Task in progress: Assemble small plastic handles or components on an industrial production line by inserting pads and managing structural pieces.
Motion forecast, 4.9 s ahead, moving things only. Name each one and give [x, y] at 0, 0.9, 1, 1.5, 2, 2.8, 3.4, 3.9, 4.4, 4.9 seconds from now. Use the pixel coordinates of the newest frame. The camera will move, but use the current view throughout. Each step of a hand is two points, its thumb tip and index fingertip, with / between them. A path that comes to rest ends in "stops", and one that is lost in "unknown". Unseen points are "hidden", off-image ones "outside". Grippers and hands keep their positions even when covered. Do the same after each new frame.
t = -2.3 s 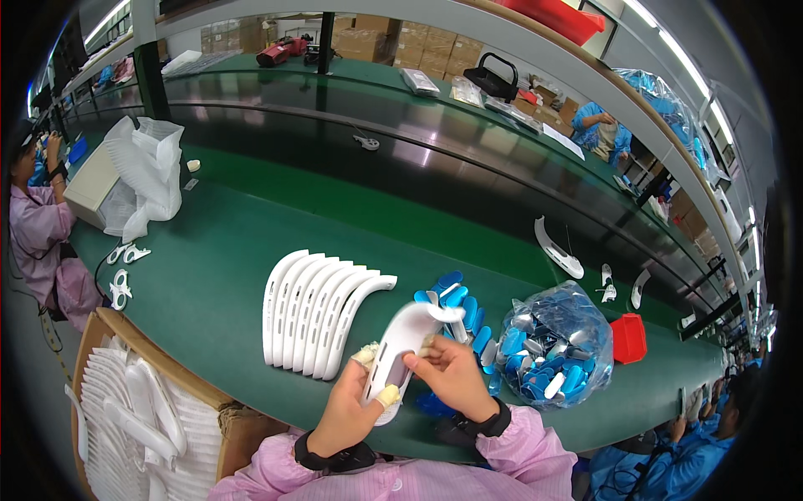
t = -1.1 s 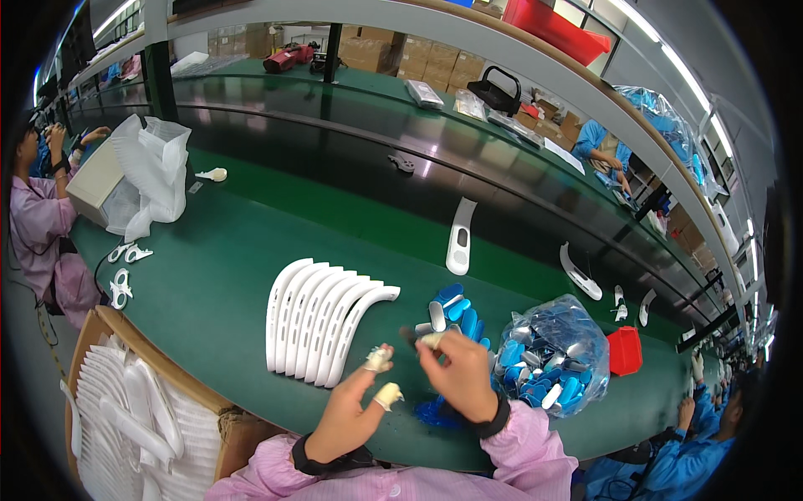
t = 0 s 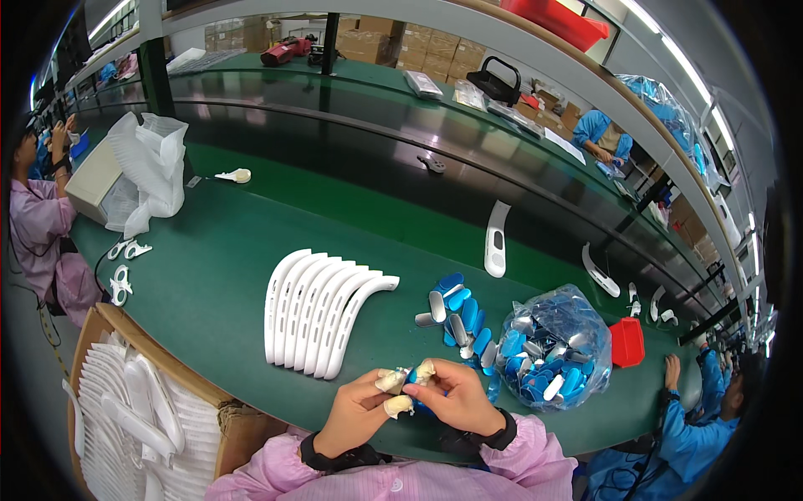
white curved plastic handle: [349, 314] [349, 314] [349, 314] [349, 314] [349, 314] [398, 335] [401, 342] [375, 314] [468, 232] [468, 232]
oval metallic insert pad: [409, 380] [396, 374] [396, 371] [411, 384] [441, 356] [402, 354] [398, 363] [372, 327] hidden hidden
left hand: [404, 399]/[409, 377] [398, 376]/[388, 347] [393, 378]/[390, 356] [391, 390]/[402, 394] [361, 359]/[363, 333] [383, 391]/[377, 331] [392, 383]/[384, 345] [373, 356]/[364, 320] [354, 361]/[352, 340] [358, 362]/[356, 341]
right hand: [407, 391]/[413, 389] [408, 401]/[417, 377] [409, 388]/[411, 375] [426, 371]/[412, 365] [455, 346]/[439, 338] [414, 352]/[406, 330] [404, 358]/[424, 314] [386, 390]/[381, 356] [459, 256]/[457, 248] [452, 286]/[453, 244]

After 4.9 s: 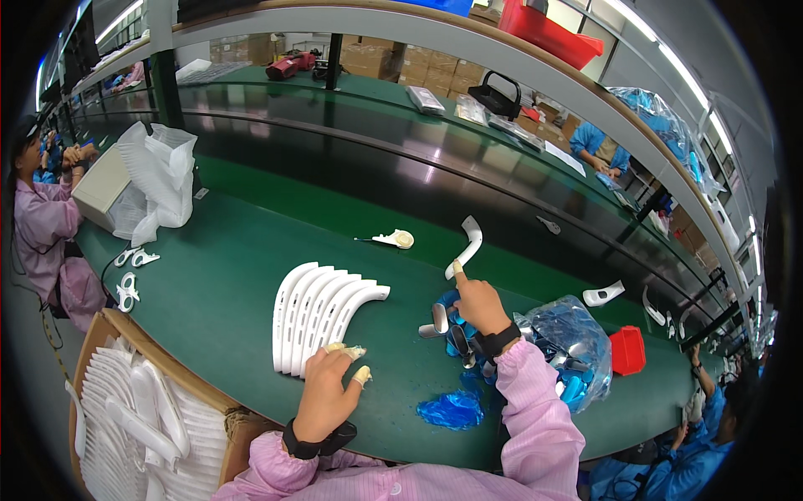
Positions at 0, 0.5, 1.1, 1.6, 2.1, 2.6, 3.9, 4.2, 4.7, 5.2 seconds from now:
white curved plastic handle: [343, 321] [343, 321] [343, 321] [343, 321] [343, 321] [343, 321] [405, 352] [410, 358] [387, 330] [524, 255]
oval metallic insert pad: hidden [414, 343] [414, 380] [394, 365] [421, 379] [434, 374] [408, 370] [410, 376] [387, 340] [525, 252]
left hand: [364, 375]/[363, 355] [413, 392]/[404, 348] [407, 409]/[409, 380] [379, 374]/[377, 365] [398, 394]/[399, 386] [345, 367]/[347, 341] [395, 397]/[376, 346] [400, 401]/[386, 355] [383, 372]/[371, 333] [321, 359]/[300, 324]
right hand: [456, 302]/[456, 262] [422, 355]/[424, 347] [413, 399]/[423, 392] [474, 378]/[482, 377] [438, 376]/[430, 373] [440, 362]/[426, 363] [409, 379]/[410, 353] [414, 372]/[427, 333] [390, 393]/[387, 363] [463, 267]/[463, 267]

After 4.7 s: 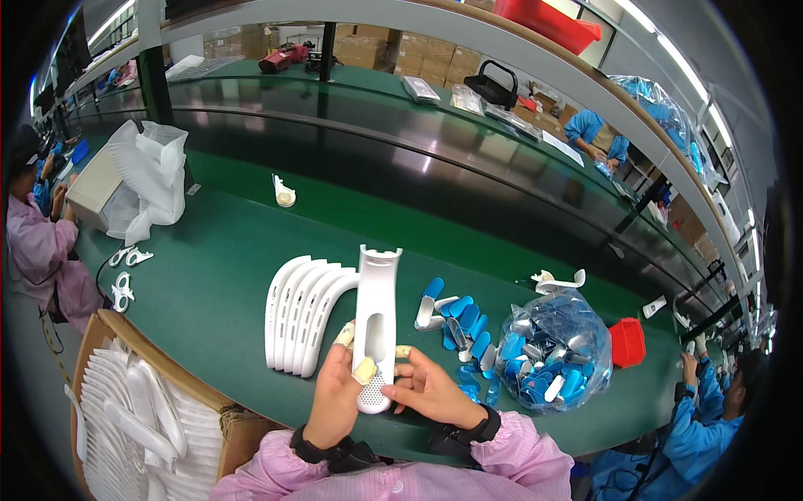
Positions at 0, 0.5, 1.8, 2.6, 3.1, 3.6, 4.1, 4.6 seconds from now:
white curved plastic handle: [375, 326] [594, 271] stops
white curved plastic handle: [322, 314] [326, 310] [348, 328] [348, 328] [348, 328] [348, 328] [374, 327] [400, 354]
white curved plastic handle: [309, 313] [311, 309] [333, 320] stops
white curved plastic handle: [296, 311] [300, 305] [318, 320] stops
white curved plastic handle: [285, 308] [288, 303] [306, 319] stops
white curved plastic handle: [272, 307] [277, 303] [293, 318] stops
oval metallic insert pad: [375, 337] [594, 269] stops
oval metallic insert pad: hidden hidden [398, 374] [397, 386] [390, 365] [432, 360] [437, 344] [405, 373]
left hand: [375, 368]/[364, 328] [314, 354]/[292, 319] [395, 397]/[400, 367] [390, 381]/[396, 372] [368, 367]/[371, 360] [383, 376]/[384, 370] [363, 362]/[365, 323] [383, 401]/[374, 332]
right hand: [383, 389]/[381, 357] [458, 257]/[458, 257] [401, 390]/[415, 383] [441, 395]/[439, 382] [452, 407]/[452, 402] [439, 360]/[429, 355] [447, 346]/[445, 324] [416, 372]/[407, 350]

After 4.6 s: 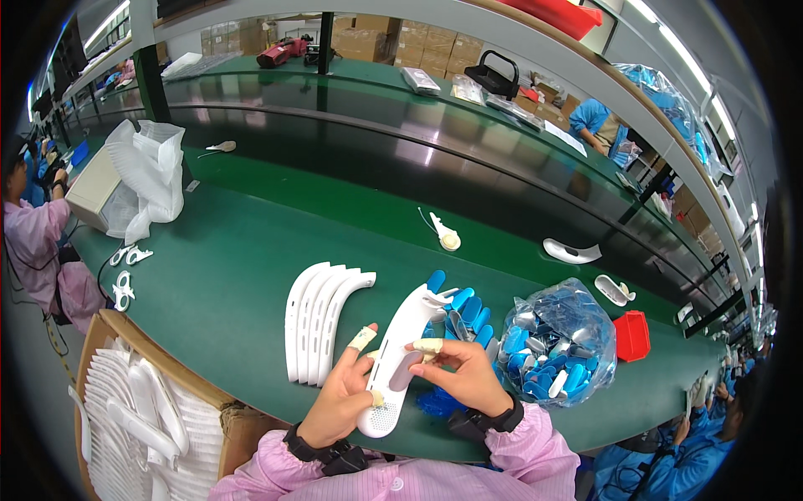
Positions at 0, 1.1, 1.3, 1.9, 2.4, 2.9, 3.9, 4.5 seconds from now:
white curved plastic handle: [399, 351] [398, 345] [409, 350] [368, 304] [559, 250] stops
oval metallic insert pad: [405, 369] [402, 367] [397, 352] [380, 307] hidden hidden hidden hidden
oval metallic insert pad: hidden hidden hidden hidden [432, 288] [403, 330] [389, 360] [413, 380]
left hand: [382, 398]/[373, 327] [399, 394]/[370, 329] [397, 392]/[376, 336] [363, 362]/[342, 314] unknown
right hand: [416, 368]/[408, 346] [405, 379]/[415, 334] [403, 381]/[414, 329] [405, 362]/[397, 341] [436, 295]/[432, 281] [410, 333]/[418, 330] [451, 386]/[456, 385] [428, 370]/[412, 360]

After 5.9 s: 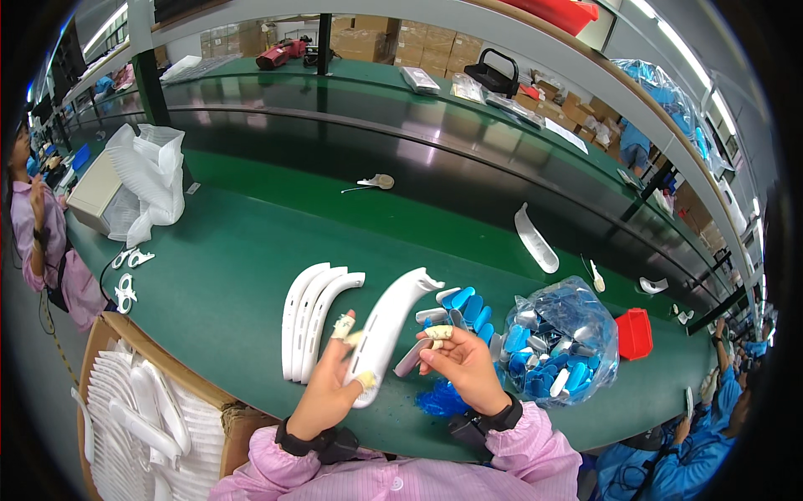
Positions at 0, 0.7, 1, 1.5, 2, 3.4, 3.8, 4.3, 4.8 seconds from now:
white curved plastic handle: [383, 332] [398, 353] [398, 342] [408, 353] [410, 278] [580, 256] stops
oval metallic insert pad: [413, 357] [408, 370] [403, 366] [408, 373] [420, 277] hidden hidden hidden hidden
oval metallic insert pad: hidden hidden hidden hidden hidden [417, 358] [407, 372] [401, 385] [412, 379]
left hand: [365, 381]/[350, 315] [386, 405]/[373, 336] [395, 388]/[370, 331] [403, 395]/[371, 337] [323, 352]/[296, 311] [417, 397]/[410, 351] [413, 401]/[412, 362] [407, 396]/[410, 383] [408, 399]/[407, 385]
right hand: [424, 355]/[417, 336] [415, 374]/[411, 350] [409, 371]/[413, 342] [420, 362]/[424, 336] [437, 309]/[431, 310] [422, 376]/[431, 369] [414, 390]/[422, 382] [455, 408]/[458, 397] [425, 375]/[415, 365]

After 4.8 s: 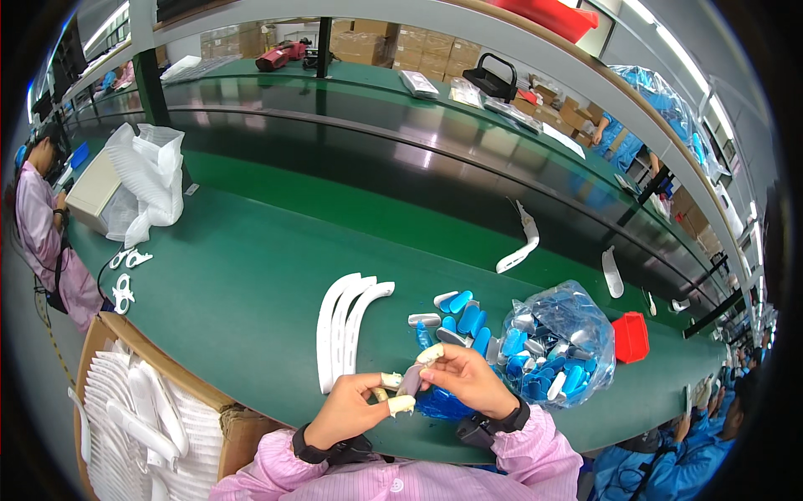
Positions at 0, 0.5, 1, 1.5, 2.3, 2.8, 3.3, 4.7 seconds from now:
white curved plastic handle: [354, 326] [354, 326] [359, 317] [377, 322] [403, 348] [406, 353] [457, 254] [517, 254]
oval metallic insert pad: [410, 381] [413, 390] [445, 342] [428, 348] [406, 366] [408, 369] [453, 254] [514, 253]
left hand: [407, 401]/[405, 387] [408, 409]/[404, 402] [360, 363]/[364, 335] [357, 369]/[362, 323] [402, 386]/[387, 342] [403, 388]/[393, 347] [338, 365]/[321, 326] [415, 404]/[420, 374]
right hand: [423, 377]/[414, 367] [426, 369]/[412, 369] [453, 336]/[444, 338] [441, 345]/[437, 333] [415, 365]/[438, 326] [416, 366]/[421, 338] [474, 280]/[469, 270] [416, 389]/[417, 380]

